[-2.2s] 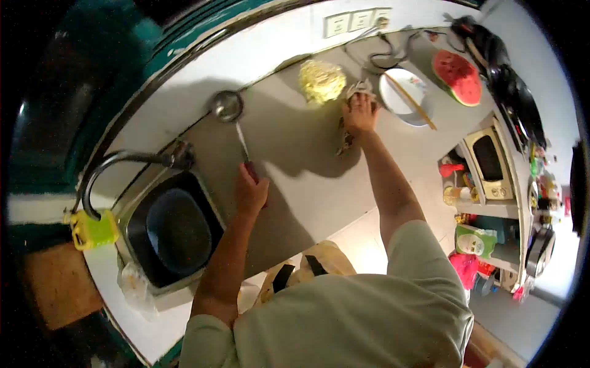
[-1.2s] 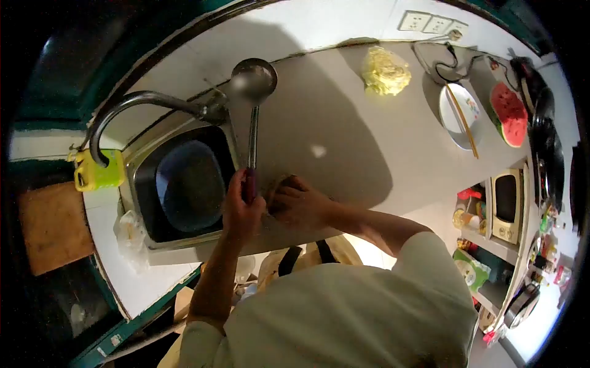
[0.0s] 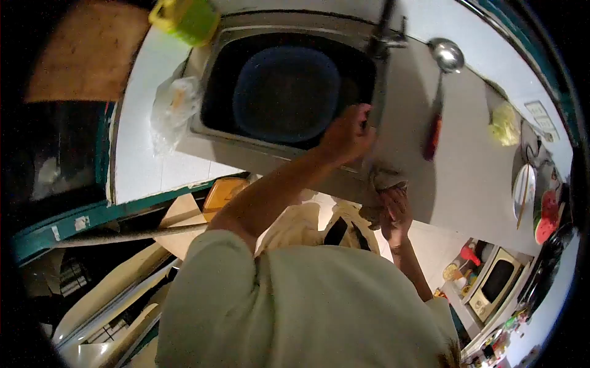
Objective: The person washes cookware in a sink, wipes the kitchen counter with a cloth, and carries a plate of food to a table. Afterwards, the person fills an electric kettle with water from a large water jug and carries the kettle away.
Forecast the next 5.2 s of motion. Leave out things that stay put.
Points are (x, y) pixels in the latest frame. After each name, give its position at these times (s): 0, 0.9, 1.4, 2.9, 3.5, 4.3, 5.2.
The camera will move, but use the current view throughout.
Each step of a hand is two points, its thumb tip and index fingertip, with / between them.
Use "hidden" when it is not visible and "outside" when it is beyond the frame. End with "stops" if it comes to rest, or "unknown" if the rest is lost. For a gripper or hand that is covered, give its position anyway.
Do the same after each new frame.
beige patterned cloth: (386, 184) (221, 165) (315, 184) (318, 180) (404, 141) (242, 20) (317, 93)
clear plastic bag: (175, 110) (174, 105) (186, 100) (183, 88) (178, 100) stops
left hand: (373, 131)/(368, 109) (180, 119)/(160, 103) (178, 95)/(177, 90) (177, 106)/(163, 91) (171, 138)/(160, 124) (157, 178)/(146, 168) (201, 134)/(202, 128)
right hand: (384, 206)/(385, 195) (225, 175)/(217, 163) (335, 168)/(337, 160) (321, 194)/(316, 183) (391, 125)/(398, 118) (236, 18)/(240, 14) (323, 90)/(330, 71)

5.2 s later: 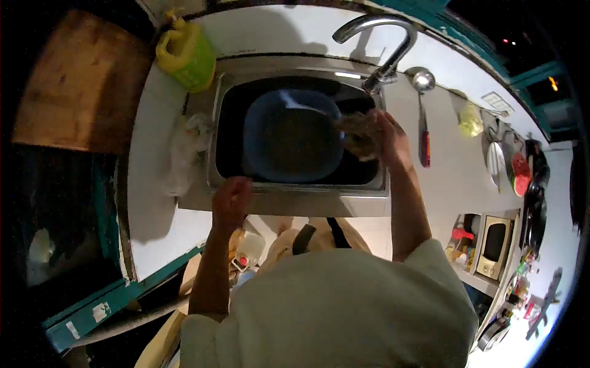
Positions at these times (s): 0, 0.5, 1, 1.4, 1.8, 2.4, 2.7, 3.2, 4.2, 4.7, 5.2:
beige patterned cloth: (361, 135) (418, 201) (416, 182) (415, 174) (419, 178) (434, 195) (441, 198) (442, 183) (403, 122) stops
blue plastic basin: (293, 135) (295, 135) (276, 129) (261, 115) (268, 107) (272, 124) (279, 136) (287, 134) (292, 133) stops
left hand: (248, 186)/(245, 180) (260, 156)/(254, 156) (233, 133)/(223, 130) (212, 121)/(203, 102) (222, 115)/(217, 93) (226, 125)/(217, 113) (236, 152)/(222, 143) (261, 164)/(256, 147) (287, 194)/(285, 191) (340, 225)/(352, 208) (379, 251)/(391, 245)
right hand: (368, 132)/(368, 116) (443, 193)/(436, 186) (445, 171)/(438, 165) (443, 160)/(435, 155) (449, 168)/(441, 163) (465, 193)/(459, 186) (476, 200)/(470, 194) (451, 190)/(460, 189) (371, 256)/(373, 248) (366, 315)/(365, 312) (388, 339)/(386, 337)

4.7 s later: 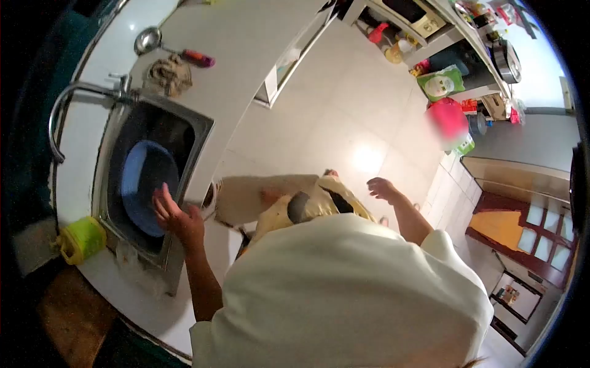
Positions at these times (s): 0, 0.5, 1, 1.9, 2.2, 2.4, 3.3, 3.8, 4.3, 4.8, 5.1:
white floral plate of food: hidden (465, 16) (465, 16) (465, 16) (465, 16) (465, 16) (465, 16) (462, 17) (459, 6) (450, 6) (453, 5)
metal spatula with blue handle: hidden hidden (477, 32) (477, 32) (477, 32) (477, 32) (478, 28) (484, 11) outside outside outside
left hand: (185, 199)/(168, 185) (285, 145)/(286, 128) (315, 109)/(315, 104) (368, 46)/(367, 46) (406, 38)/(404, 38) (419, 30)/(417, 30) (460, 14)/(458, 15) (459, 15)/(456, 15) (454, 3)/(451, 4) (445, 3)/(443, 4) outside
right hand: (372, 185)/(369, 184) (428, 172)/(424, 172) (435, 163)/(435, 165) (456, 135)/(453, 136) (483, 74)/(482, 74) (489, 52)/(489, 51) (485, 40)/(485, 40) (492, 24)/(489, 23) outside outside (482, 2)/(478, 0)

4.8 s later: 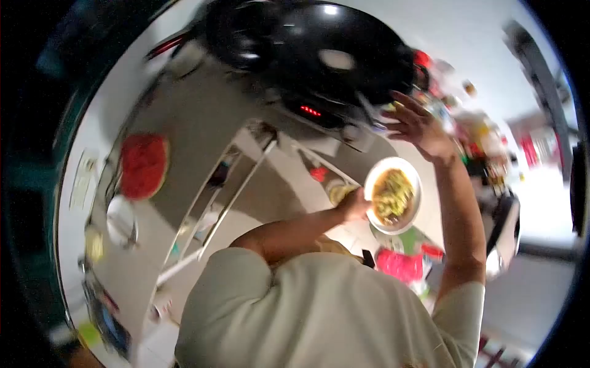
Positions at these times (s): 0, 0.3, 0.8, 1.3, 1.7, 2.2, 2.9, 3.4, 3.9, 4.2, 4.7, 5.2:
white floral plate of food: (393, 195) (397, 199) (400, 230) (403, 246) (401, 250) (398, 248) (405, 235) (400, 222) (402, 219) (407, 210) (407, 213) (404, 143)
left hand: (372, 202)/(374, 197) (369, 202)/(373, 194) (376, 223)/(381, 216) (392, 214)/(396, 218) (399, 214)/(403, 223) (404, 212)/(404, 222) (415, 199)/(413, 212) (412, 188)/(410, 200) (416, 185)/(414, 197) (422, 171)/(419, 186) (417, 175)/(415, 191) (412, 131)/(411, 145)
right hand: (406, 107)/(395, 94) (464, 218)/(457, 209) (316, 349)/(317, 345) (278, 309)/(280, 304) (213, 231)/(214, 228) (244, 226)/(243, 220) (259, 151)/(257, 151) (298, 209)/(294, 210) (271, 141)/(270, 143) (258, 139)/(255, 140) (254, 175)/(254, 172) (248, 133)/(249, 133)

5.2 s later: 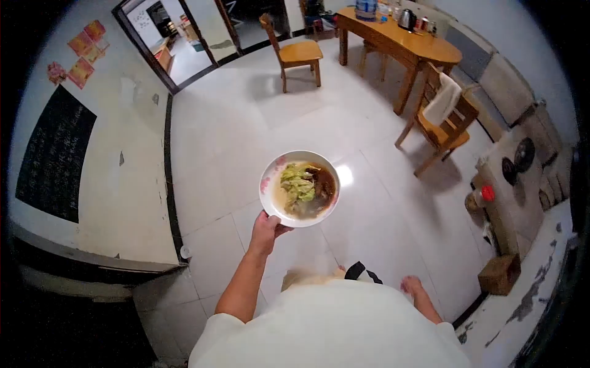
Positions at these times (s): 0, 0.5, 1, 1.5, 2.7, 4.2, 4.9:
white floral plate of food: (300, 189) (302, 168) (302, 171) (296, 176) (306, 174) stops
steel electric kettle with black lid: (407, 19) (407, 19) (407, 19) (407, 19) (407, 19) (222, 113) (207, 103)
large blue water jug: (366, 8) (366, 8) (366, 8) (366, 8) (366, 8) (227, 61) (247, 57)
blue jug cap: hidden (358, 5) (358, 5) (358, 5) (358, 5) (230, 42) (240, 30)
left hand: (288, 196)/(290, 189) (279, 191)/(286, 181) (277, 188)/(285, 180) (265, 182)/(275, 179) (271, 156)/(272, 159) (215, 81)/(204, 63) (227, 73)/(218, 53)
right hand: (404, 267)/(402, 268) (378, 281)/(377, 285) (357, 284)/(354, 289) (280, 325)/(278, 325) (210, 276)/(212, 275) (209, 131)/(215, 128) (193, 114)/(198, 109)

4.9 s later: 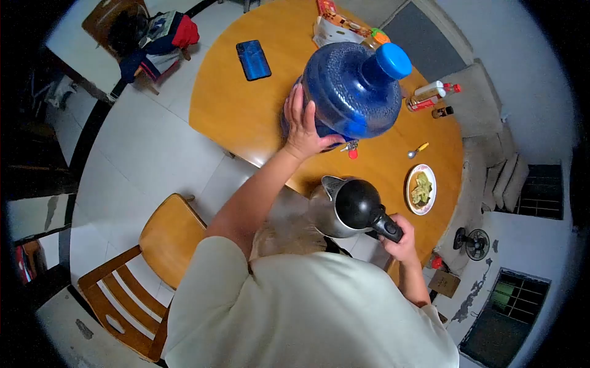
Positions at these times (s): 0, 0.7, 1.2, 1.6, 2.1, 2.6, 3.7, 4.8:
steel electric kettle with black lid: (347, 207) (255, 120) (225, 76) (214, 62) (223, 59) (226, 57) (247, 64) (268, 29)
blue jug cap: (393, 61) (391, 53) (391, 53) (393, 54) (391, 50) (389, 47) (368, 168) hidden
left hand: (344, 140)/(312, 100) (237, 152)/(229, 145) (225, 119)/(217, 115) (195, 88)/(192, 90) (197, 75)/(189, 68) (218, 57)/(209, 38) (192, 68)/(197, 75) (230, 22)/(233, 31)
right hand: (383, 238)/(386, 226) (265, 151)/(277, 137) (375, 64)/(389, 43) (373, 31)/(388, 31) (391, 22)/(414, 6) (381, 50)/(388, 25) (364, 169)/(376, 166) (344, 132)/(355, 113)

